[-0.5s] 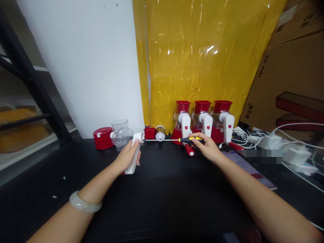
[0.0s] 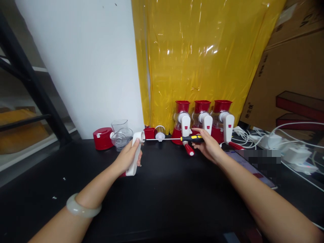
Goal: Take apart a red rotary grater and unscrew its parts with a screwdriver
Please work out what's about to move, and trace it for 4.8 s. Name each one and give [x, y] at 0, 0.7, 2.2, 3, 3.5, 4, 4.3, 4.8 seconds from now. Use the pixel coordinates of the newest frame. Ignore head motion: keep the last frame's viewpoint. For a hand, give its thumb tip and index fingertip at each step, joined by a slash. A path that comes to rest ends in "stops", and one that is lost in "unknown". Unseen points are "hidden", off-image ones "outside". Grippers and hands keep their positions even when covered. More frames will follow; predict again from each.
left hand: [141, 138]/[142, 145] [142, 141]/[141, 147] [143, 142]/[141, 147] [144, 137]/[145, 150] [146, 129]/[148, 143] [142, 130]/[144, 144] stops
right hand: [199, 130]/[193, 130] [196, 132]/[197, 142] [196, 132]/[195, 139] [202, 127]/[198, 134] [200, 122]/[197, 129] [196, 126]/[199, 133] [197, 129]/[197, 129] [197, 126]/[194, 136]

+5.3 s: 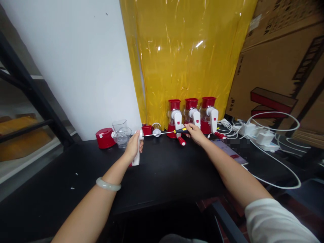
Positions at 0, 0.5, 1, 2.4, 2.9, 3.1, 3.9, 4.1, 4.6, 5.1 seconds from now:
right hand: [184, 124]/[185, 130] [185, 124]/[184, 125] [188, 120]/[186, 128] [189, 120]/[189, 128] [184, 127]/[185, 124] [184, 127]/[185, 123] [184, 124]/[184, 126] [184, 125]/[184, 124] [185, 127]/[186, 124] [185, 124]/[187, 131]

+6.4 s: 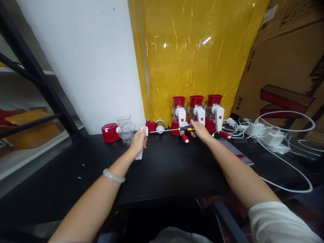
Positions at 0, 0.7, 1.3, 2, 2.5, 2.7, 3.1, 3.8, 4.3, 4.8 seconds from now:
white crank arm with red grip: [143, 144] [143, 144] [142, 142] [143, 143] [143, 143] [141, 141] [143, 142] [143, 144] [141, 138] [142, 145]
right hand: [190, 118]/[189, 128] [189, 121]/[189, 122] [190, 119]/[189, 125] [188, 121]/[189, 126] [188, 121]/[189, 123] [189, 117]/[187, 126] [190, 120]/[189, 125] [189, 124]/[189, 119] [190, 118]/[188, 124] [189, 121]/[189, 119]

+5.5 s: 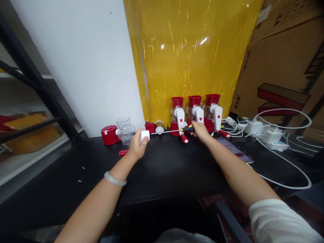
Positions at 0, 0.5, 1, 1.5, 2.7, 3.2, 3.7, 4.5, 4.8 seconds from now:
white crank arm with red grip: [142, 140] [143, 145] [143, 146] [142, 139] [142, 139] [142, 145] [143, 140] [143, 147] [142, 143]
left hand: [148, 136]/[146, 137] [144, 127]/[146, 136] [147, 130]/[147, 138] [147, 135]/[145, 138] [143, 133]/[145, 137] [142, 126]/[145, 137] [149, 140]/[147, 138] [146, 128]/[146, 137] [147, 131]/[145, 137]

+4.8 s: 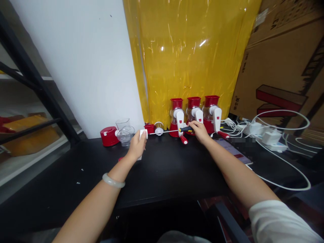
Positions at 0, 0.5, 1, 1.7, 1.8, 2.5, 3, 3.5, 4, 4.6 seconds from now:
left hand: [146, 132]/[145, 138] [150, 137]/[146, 140] [148, 129]/[147, 140] [144, 130]/[143, 136] [144, 130]/[143, 136] [143, 129]/[144, 136] [141, 127]/[141, 134] [141, 127]/[143, 135] [142, 128]/[143, 136] [144, 129]/[144, 137]

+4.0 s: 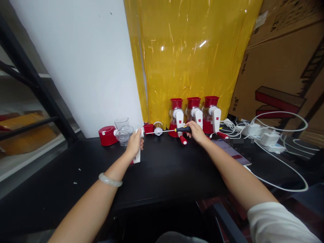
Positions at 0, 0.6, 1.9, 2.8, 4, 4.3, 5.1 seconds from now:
right hand: [187, 122]/[186, 127] [188, 123]/[188, 124] [189, 120]/[188, 123] [192, 118]/[188, 125] [187, 122]/[188, 124] [188, 121]/[188, 123] [193, 118]/[188, 124]

